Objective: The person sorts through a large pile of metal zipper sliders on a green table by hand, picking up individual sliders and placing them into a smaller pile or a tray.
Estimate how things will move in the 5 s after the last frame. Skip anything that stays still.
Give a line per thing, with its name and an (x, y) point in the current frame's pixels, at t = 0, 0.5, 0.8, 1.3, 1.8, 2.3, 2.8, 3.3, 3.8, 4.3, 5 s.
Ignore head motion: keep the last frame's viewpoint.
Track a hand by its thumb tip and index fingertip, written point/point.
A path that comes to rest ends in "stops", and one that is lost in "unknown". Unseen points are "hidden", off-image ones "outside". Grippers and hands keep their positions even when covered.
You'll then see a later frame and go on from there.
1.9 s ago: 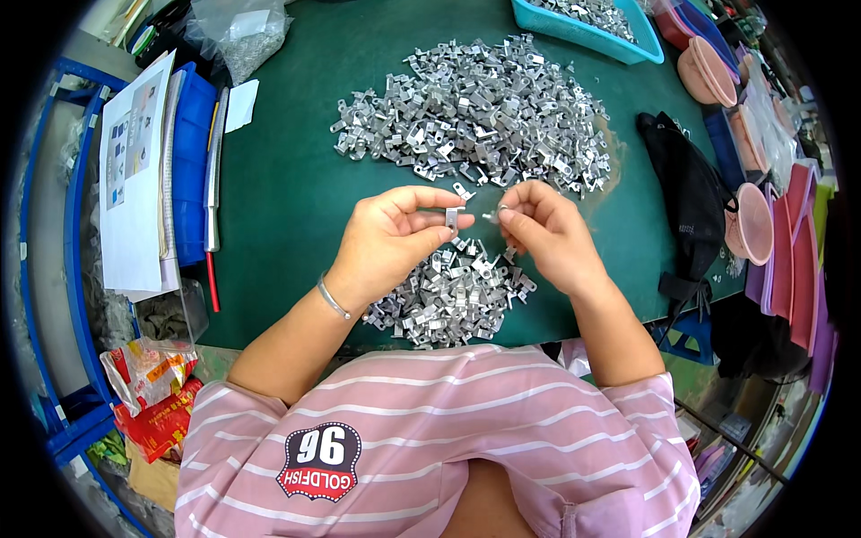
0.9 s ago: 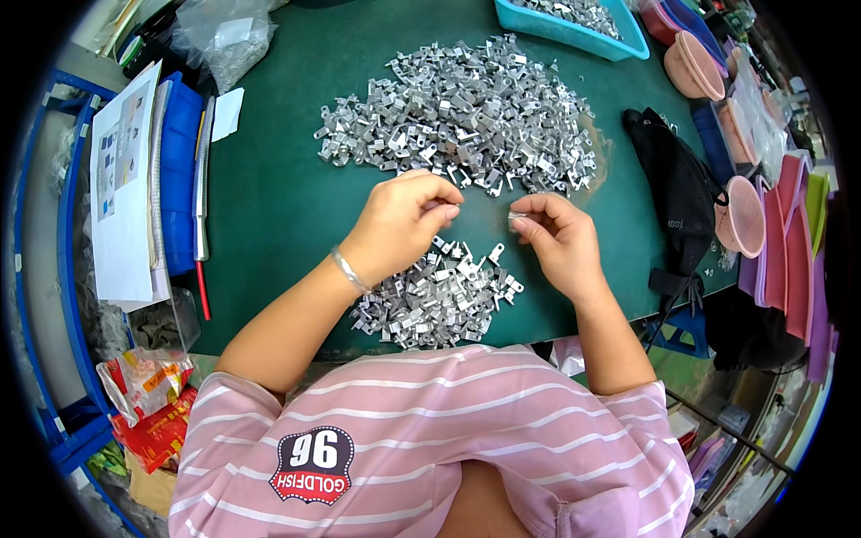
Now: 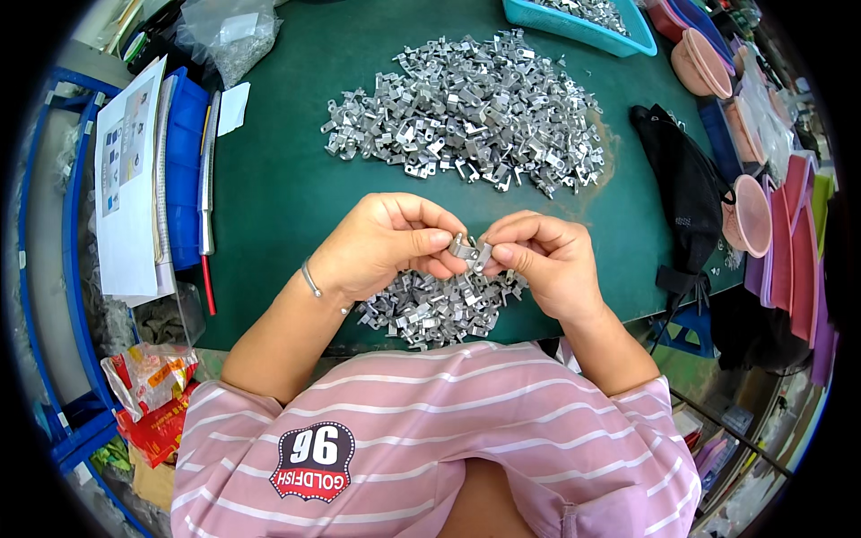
small silver metal piece: hidden hidden hidden (487, 203) (485, 204) (491, 230) hidden hidden hidden hidden hidden
small silver metal piece: hidden hidden hidden hidden hidden hidden hidden hidden (494, 194) (498, 201) (487, 262)
left hand: (446, 234)/(457, 231) (440, 231)/(451, 227) (437, 229)/(447, 225) (436, 205)/(435, 198) (464, 343)/(473, 324) (462, 253)/(467, 233) (441, 228)/(446, 205) (446, 233)/(448, 203) (441, 232)/(442, 207) (440, 238)/(451, 222) (432, 264)/(439, 256)
right hand: (496, 252)/(489, 242) (497, 252)/(492, 239) (509, 200)/(497, 183) (509, 102)/(506, 101) (512, 210)/(496, 201) (497, 242)/(490, 235) (493, 190)/(505, 180) (516, 184)/(501, 163) (505, 199)/(504, 187) (510, 204)/(505, 193) (505, 240)/(500, 233)

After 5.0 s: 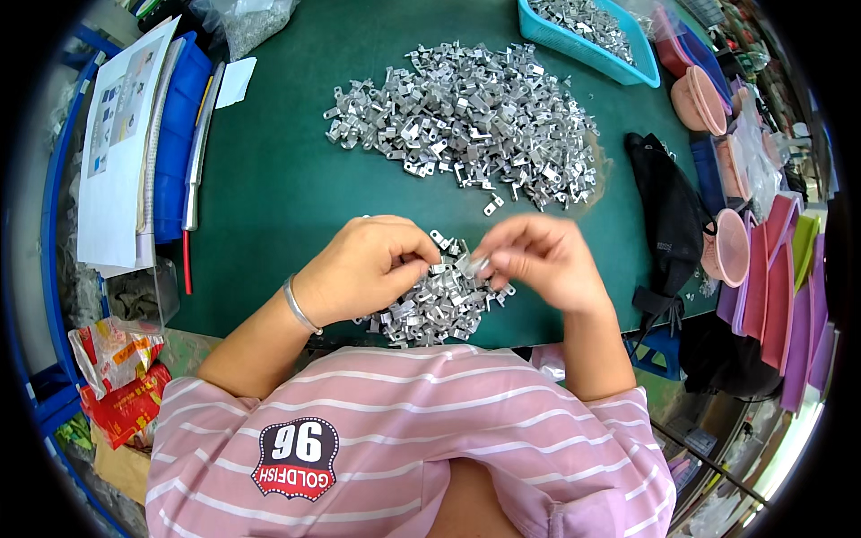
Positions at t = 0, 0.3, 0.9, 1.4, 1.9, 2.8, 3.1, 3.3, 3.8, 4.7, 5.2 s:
small silver metal piece: (492, 206) (490, 206) (472, 267) hidden hidden hidden hidden hidden hidden hidden hidden
small silver metal piece: hidden hidden hidden (450, 178) (465, 213) hidden hidden hidden hidden hidden hidden
small silver metal piece: hidden hidden hidden hidden (483, 219) (575, 78) hidden hidden hidden hidden hidden
small silver metal piece: hidden hidden hidden hidden hidden hidden hidden hidden hidden (437, 203) (443, 241)
small silver metal piece: hidden hidden hidden hidden hidden hidden hidden hidden hidden (458, 196) (464, 239)
left hand: (422, 263)/(430, 256) (437, 243)/(439, 237) (468, 198)/(467, 192) (441, 188)/(446, 174) (444, 221)/(452, 208) (423, 272)/(430, 265) (407, 231)/(414, 225) (464, 201)/(477, 192) (457, 205)/(461, 199) (426, 217)/(429, 194) (424, 245)/(434, 222)
right hand: (496, 246)/(492, 240) (495, 210)/(505, 201) (485, 267)/(480, 259) (525, 179)/(526, 168) (494, 227)/(496, 213) (588, 79)/(579, 64) (533, 152)/(522, 135) (498, 197)/(494, 188) (507, 203)/(496, 197) (471, 197)/(468, 186) (480, 237)/(485, 230)

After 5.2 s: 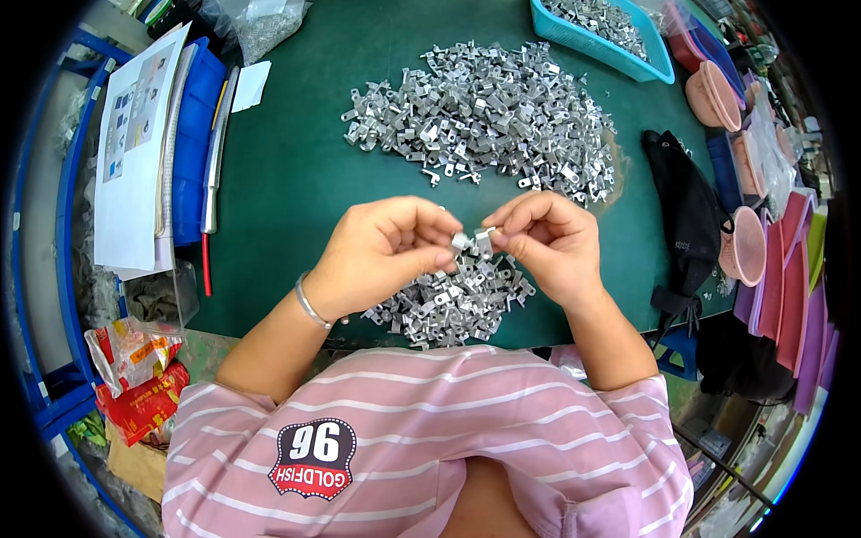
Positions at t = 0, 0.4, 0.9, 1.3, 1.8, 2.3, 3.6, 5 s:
small silver metal piece: hidden (466, 175) (478, 222) (480, 230) (464, 235) hidden hidden hidden
small silver metal piece: hidden hidden hidden (434, 214) (453, 223) (442, 278) hidden hidden
left hand: (444, 246)/(453, 223) (433, 188)/(442, 170) (413, 207)/(412, 192) (438, 230)/(438, 205) (443, 235)/(451, 207) (435, 290)/(440, 271) (444, 189)/(449, 178) (415, 250)/(412, 234)
right hand: (499, 238)/(504, 231) (478, 184)/(481, 176) (489, 211)/(490, 206) (490, 220)/(496, 211) (469, 220)/(464, 212) (492, 223)/(488, 216) (496, 221)/(491, 228) (498, 224)/(489, 239)

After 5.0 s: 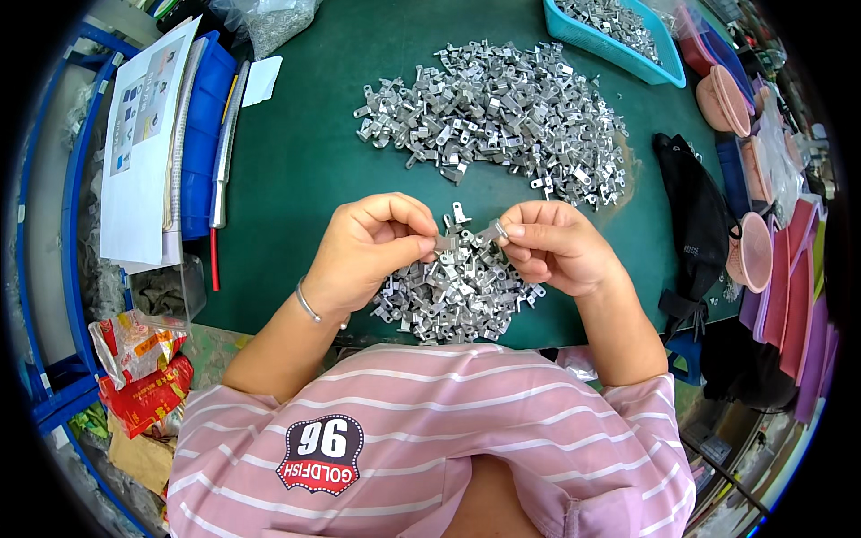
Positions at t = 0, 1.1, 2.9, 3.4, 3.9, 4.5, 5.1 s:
small silver metal piece: hidden hidden hidden hidden (456, 210) (429, 273) hidden
small silver metal piece: hidden hidden hidden (475, 183) (483, 205) hidden hidden
left hand: (427, 248)/(424, 233) (428, 201)/(420, 191) (423, 172)/(430, 153) (429, 180)/(432, 160) (444, 216)/(448, 192) (420, 274)/(431, 260) (451, 161)/(447, 148)
right hand: (510, 225)/(501, 239) (493, 210)/(487, 199) (468, 180)/(461, 160) (482, 195)/(492, 184) (489, 215)/(492, 192) (479, 267)/(462, 251) (510, 208)/(505, 196)

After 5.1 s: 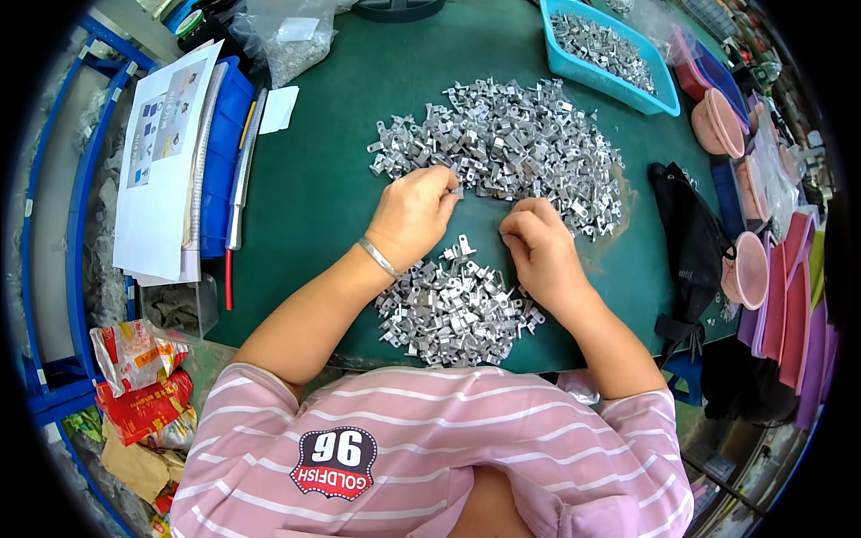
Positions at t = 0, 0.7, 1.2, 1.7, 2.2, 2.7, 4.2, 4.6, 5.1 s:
small silver metal piece: hidden (434, 207) (438, 230) (433, 246) (447, 252) (441, 276) hidden hidden hidden
small silver metal piece: hidden (525, 222) (509, 251) hidden hidden hidden hidden hidden hidden
left hand: (457, 194)/(453, 182) (424, 203)/(432, 193) (427, 228)/(433, 217) (419, 242)/(427, 240) (432, 253)/(432, 232) (426, 271)/(429, 249) (443, 233)/(453, 227) (414, 212)/(415, 199) (428, 218)/(422, 209)
right hand: (512, 239)/(507, 228) (529, 235)/(531, 227) (516, 256)/(509, 251) (469, 240)/(464, 226) (471, 225)/(472, 221) (481, 285)/(475, 278) (496, 250)/(503, 233) (479, 211)/(468, 200) (471, 202)/(469, 181)

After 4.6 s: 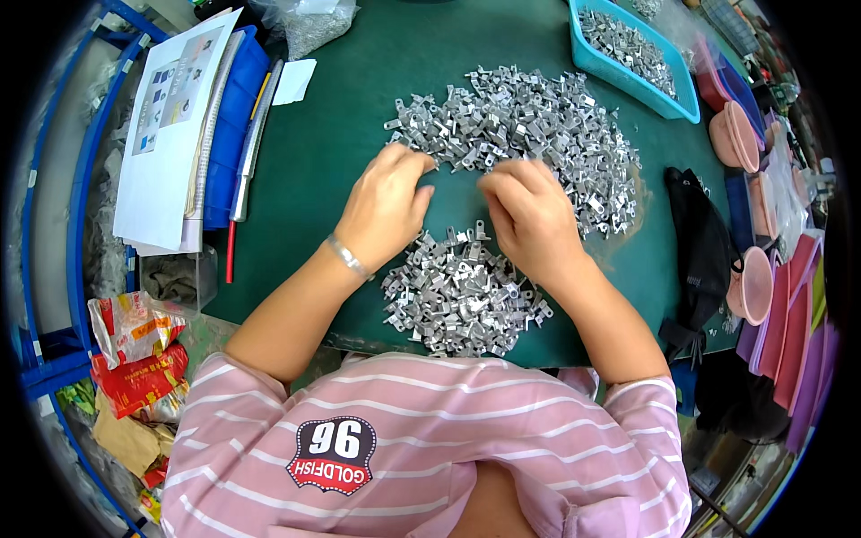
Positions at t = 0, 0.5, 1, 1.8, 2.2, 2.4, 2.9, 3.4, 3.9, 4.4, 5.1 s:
small silver metal piece: hidden (448, 193) (471, 220) hidden hidden hidden hidden hidden hidden hidden hidden
small silver metal piece: hidden (486, 177) (499, 209) hidden hidden hidden hidden hidden hidden hidden hidden
small silver metal piece: hidden hidden hidden hidden hidden (472, 167) (486, 203) (489, 208) hidden hidden hidden
small silver metal piece: hidden hidden hidden hidden hidden (537, 167) (507, 208) (510, 218) (556, 161) hidden hidden
left hand: (429, 194)/(431, 181) (443, 201)/(438, 192) (458, 223)/(458, 205) (429, 272)/(435, 265) (466, 168)/(470, 146) (467, 171)/(469, 159) (473, 207)/(476, 204) (473, 216)/(476, 207) (449, 265)/(459, 261) (464, 205)/(475, 194) (502, 175)/(501, 167)
right hand: (496, 199)/(487, 186) (489, 189)/(489, 167) (507, 217)/(506, 190) (504, 238)/(500, 226) (551, 161)/(543, 143) (539, 177)/(545, 162) (510, 222)/(511, 209) (517, 229)/(517, 216) (569, 162)/(567, 155) (558, 186)/(558, 173) (538, 192)/(529, 173)

